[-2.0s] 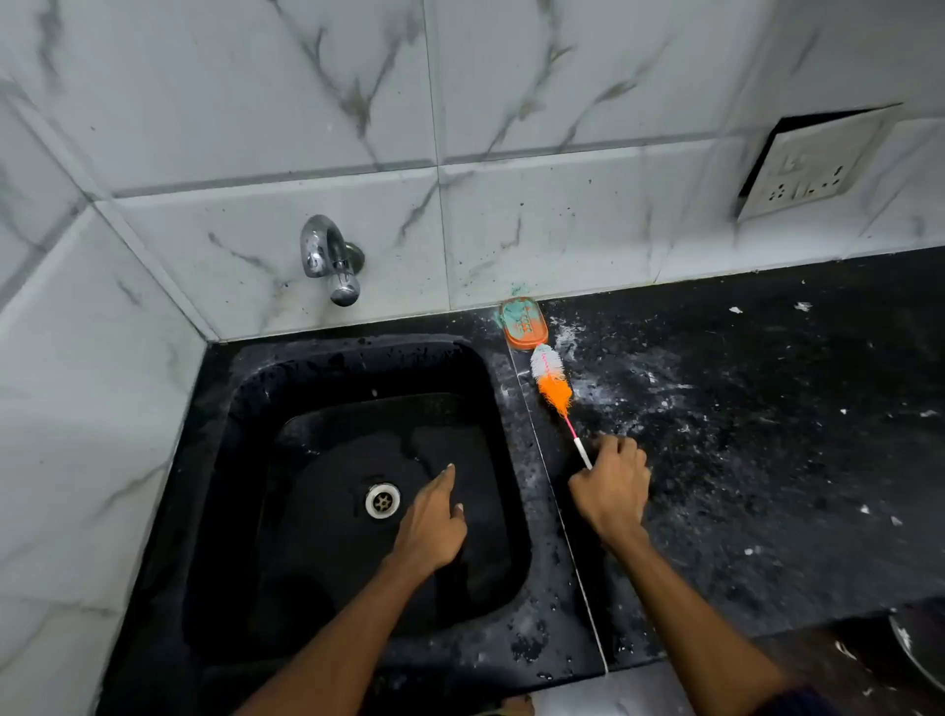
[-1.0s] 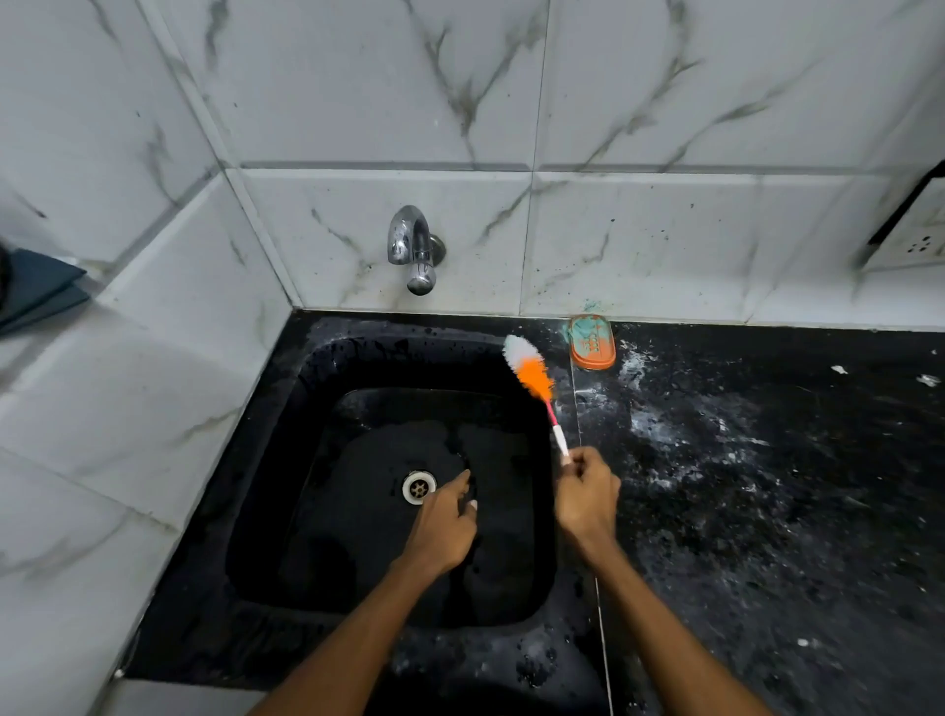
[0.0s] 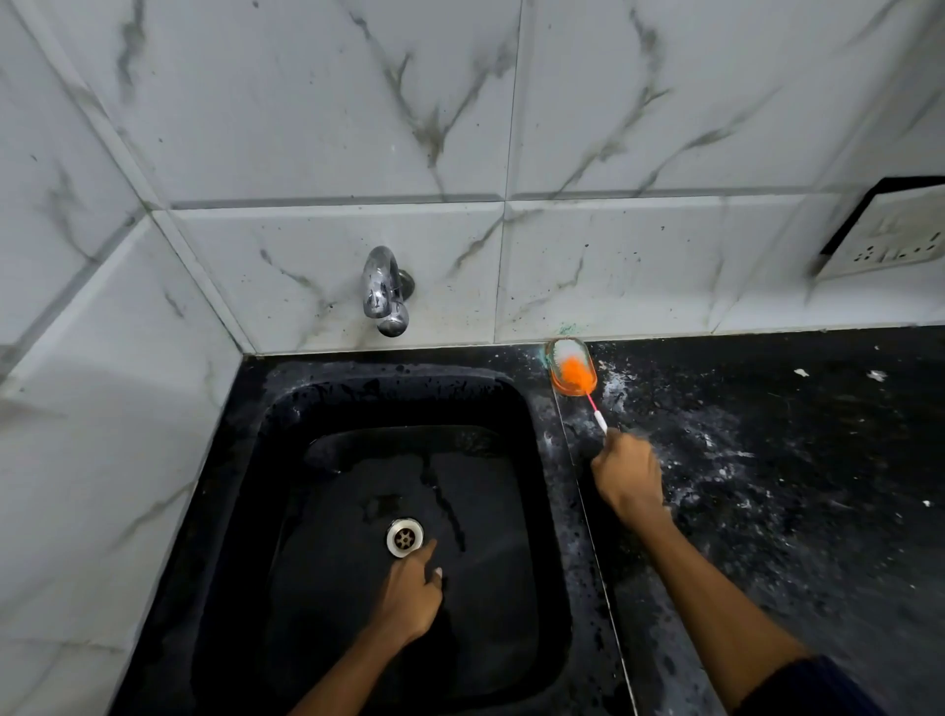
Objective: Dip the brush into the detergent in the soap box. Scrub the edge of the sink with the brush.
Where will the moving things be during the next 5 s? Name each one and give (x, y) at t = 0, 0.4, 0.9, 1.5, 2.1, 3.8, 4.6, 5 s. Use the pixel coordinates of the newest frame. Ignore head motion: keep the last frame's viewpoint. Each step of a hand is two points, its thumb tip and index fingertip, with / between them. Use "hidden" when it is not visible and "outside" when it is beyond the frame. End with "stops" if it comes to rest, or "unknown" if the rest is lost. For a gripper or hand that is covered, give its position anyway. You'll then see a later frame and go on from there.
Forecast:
orange and white bottle brush: (589, 396) (590, 395) (595, 396) (589, 397) (524, 467) (189, 642) (248, 503) (223, 536)
left hand: (438, 571)/(435, 539) (442, 568)/(436, 535) (436, 545)/(430, 515) (434, 529)/(426, 497) (391, 590)/(391, 552) outside outside/(302, 708) outside/(294, 707)
right hand: (615, 453)/(611, 454) (611, 451)/(608, 450) (619, 453)/(611, 458) (613, 451)/(607, 456) (567, 544)/(545, 535) (190, 711)/outside (279, 536)/(285, 543) (252, 579)/(272, 590)

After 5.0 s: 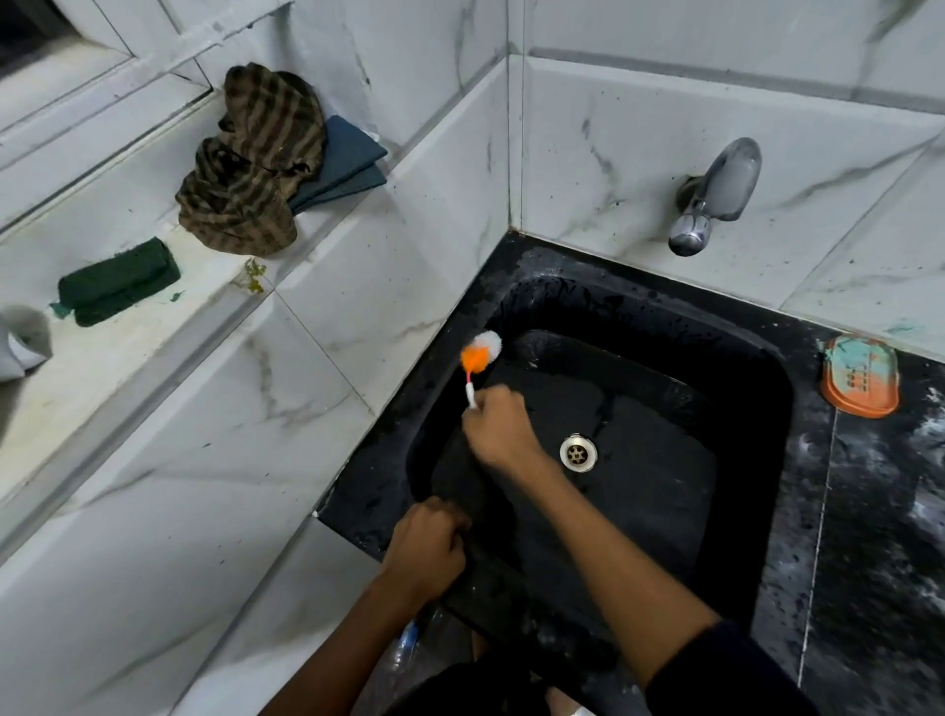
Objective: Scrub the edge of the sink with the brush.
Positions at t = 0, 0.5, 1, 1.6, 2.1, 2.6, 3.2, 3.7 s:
orange and white bottle brush: (470, 371) (491, 340) (619, 299) (695, 317) (792, 384) (802, 393) (732, 402) (691, 412)
left hand: (444, 540)/(468, 526) (443, 530)/(465, 518) (441, 525)/(465, 509) (447, 522)/(469, 505) (453, 528)/(466, 522) (448, 529)/(462, 527) (500, 492)/(506, 484) (682, 243)/(669, 256)
right hand: (477, 415)/(490, 432) (498, 387)/(511, 399) (635, 325)/(623, 316) (704, 343)/(700, 336) (804, 423)/(800, 421) (814, 424)/(803, 418) (764, 453)/(734, 453) (729, 492)/(695, 484)

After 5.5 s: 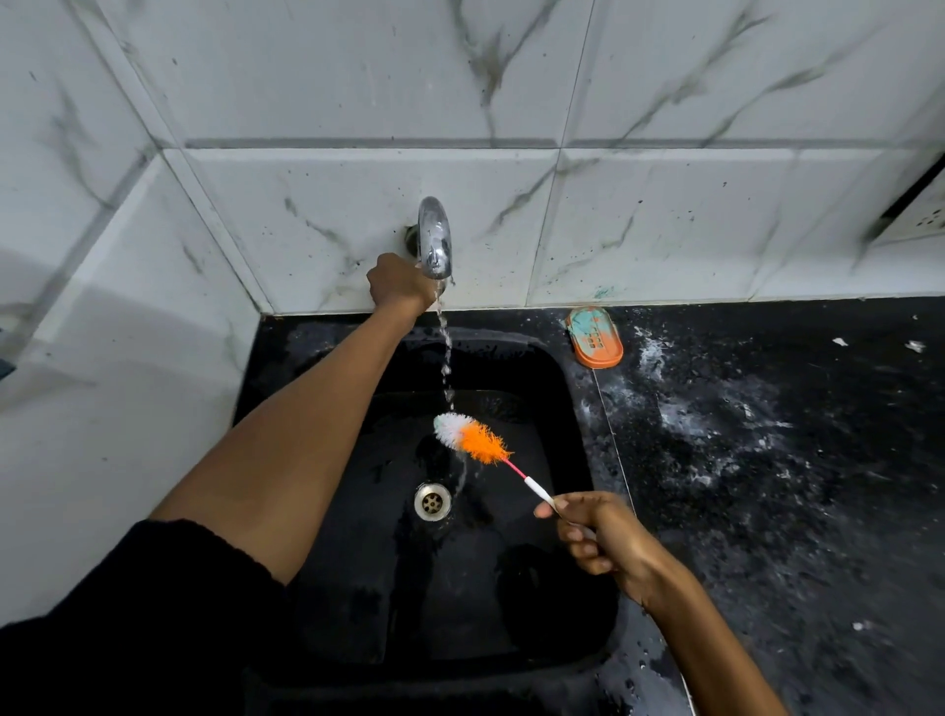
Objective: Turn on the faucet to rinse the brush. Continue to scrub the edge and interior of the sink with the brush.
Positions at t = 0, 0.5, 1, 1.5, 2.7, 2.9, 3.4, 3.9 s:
orange and white bottle brush: (505, 459) (456, 527) (320, 681) (372, 683) (315, 623) (297, 581) (262, 500) (284, 463)
left hand: (438, 280)/(420, 282) (350, 499)/(360, 487) outside/(276, 714) outside/(265, 680) outside/(260, 681) outside/(263, 680) outside/(270, 683) outside/(268, 683)
right hand: (559, 506)/(538, 517) (518, 555)/(506, 570) (397, 678)/(418, 707) (444, 658)/(466, 677) (360, 649)/(367, 676) (343, 574)/(357, 563) (243, 438)/(237, 431) (297, 423)/(294, 418)

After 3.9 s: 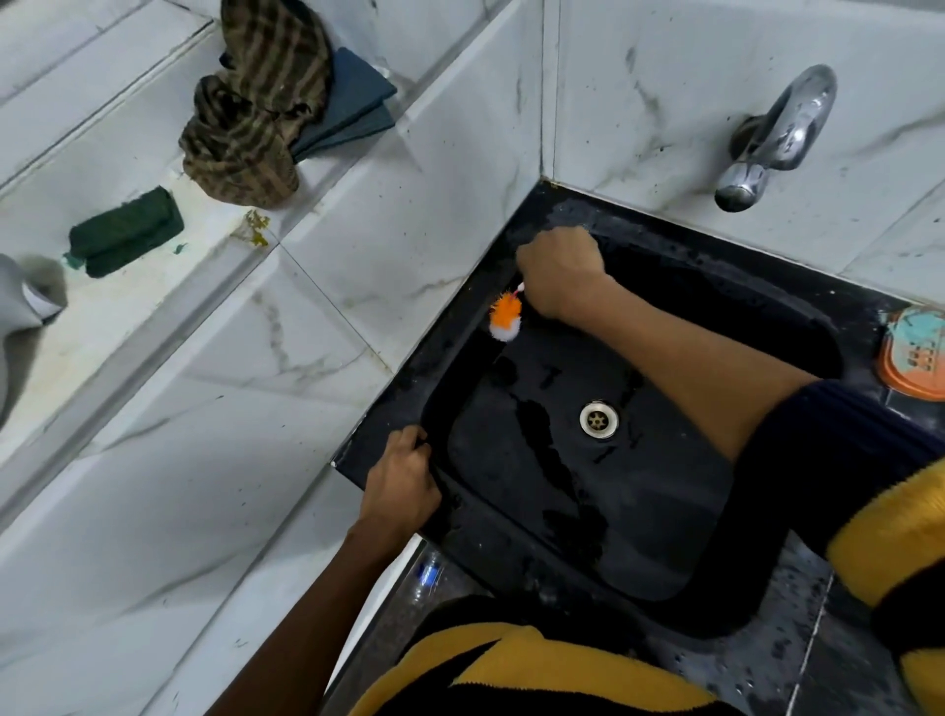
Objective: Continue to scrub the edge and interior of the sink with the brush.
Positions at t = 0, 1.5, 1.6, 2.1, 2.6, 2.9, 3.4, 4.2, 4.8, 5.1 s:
orange and white bottle brush: (511, 303) (591, 228) (571, 249) (531, 330) (544, 342) (584, 274) (579, 292) (632, 310) (664, 319) (607, 293)
left hand: (421, 475)/(427, 453) (449, 445)/(448, 436) (448, 446)/(448, 438) (451, 447)/(449, 442) (446, 452)/(449, 444) (450, 448)/(451, 443) (453, 443)/(454, 438) (451, 452)/(455, 452) (461, 453)/(455, 450) (463, 451)/(454, 449)
right hand: (537, 273)/(535, 270) (636, 236)/(643, 234) (606, 269)/(615, 267) (562, 386)/(566, 406) (585, 397)/(591, 404) (612, 326)/(616, 327) (603, 350)/(605, 345) (613, 381)/(619, 374) (643, 387)/(642, 391) (626, 340)/(634, 340)

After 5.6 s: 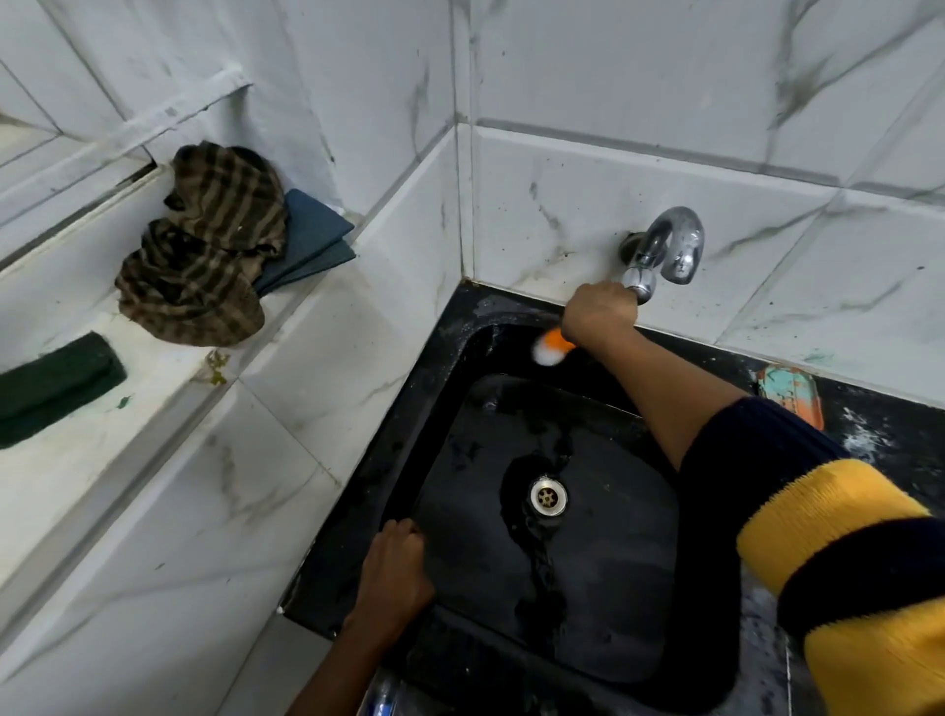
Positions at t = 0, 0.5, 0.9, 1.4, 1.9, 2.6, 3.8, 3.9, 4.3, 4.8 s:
orange and white bottle brush: (563, 338) (580, 338) (567, 317) (632, 353) (684, 368) (740, 400) (753, 501) (751, 476) (768, 507) (763, 548)
left hand: (424, 580)/(418, 579) (432, 574)/(423, 569) (421, 585)/(419, 575) (428, 573)/(428, 560) stops
right hand: (586, 316)/(590, 311) (609, 311)/(616, 297) (628, 317)/(633, 295) (662, 349)/(690, 333) (721, 354)/(730, 345) (795, 398)/(800, 394) (836, 462)/(832, 450) (837, 451)/(833, 442) (853, 483)/(847, 478) (847, 497)/(839, 492)

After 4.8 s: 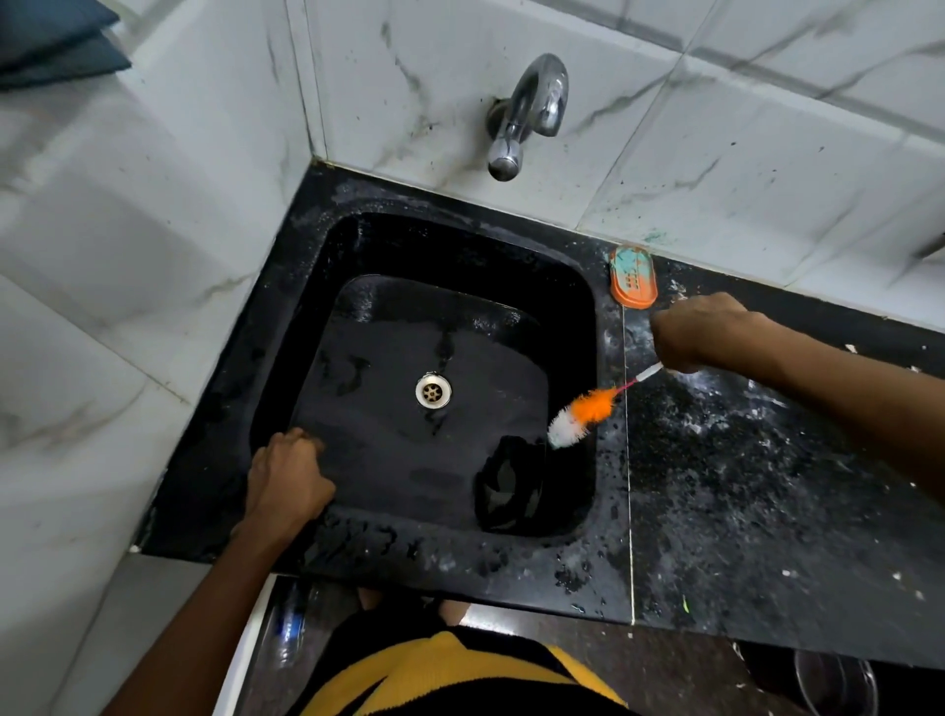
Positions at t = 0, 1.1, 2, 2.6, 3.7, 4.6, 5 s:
orange and white bottle brush: (614, 393) (607, 487) (557, 500) (551, 477) (470, 468) (366, 481) (392, 480)
left hand: (312, 489)/(317, 462) (317, 484)/(321, 455) (317, 489)/(317, 457) (311, 490)/(314, 460) (282, 487)/(290, 481) (289, 478)/(282, 461) (264, 483)/(277, 446)
right hand: (675, 339)/(670, 337) (651, 448)/(672, 437) (586, 478)/(608, 467) (574, 450)/(596, 434) (504, 435)/(536, 432) (413, 488)/(433, 494) (446, 480)/(464, 479)

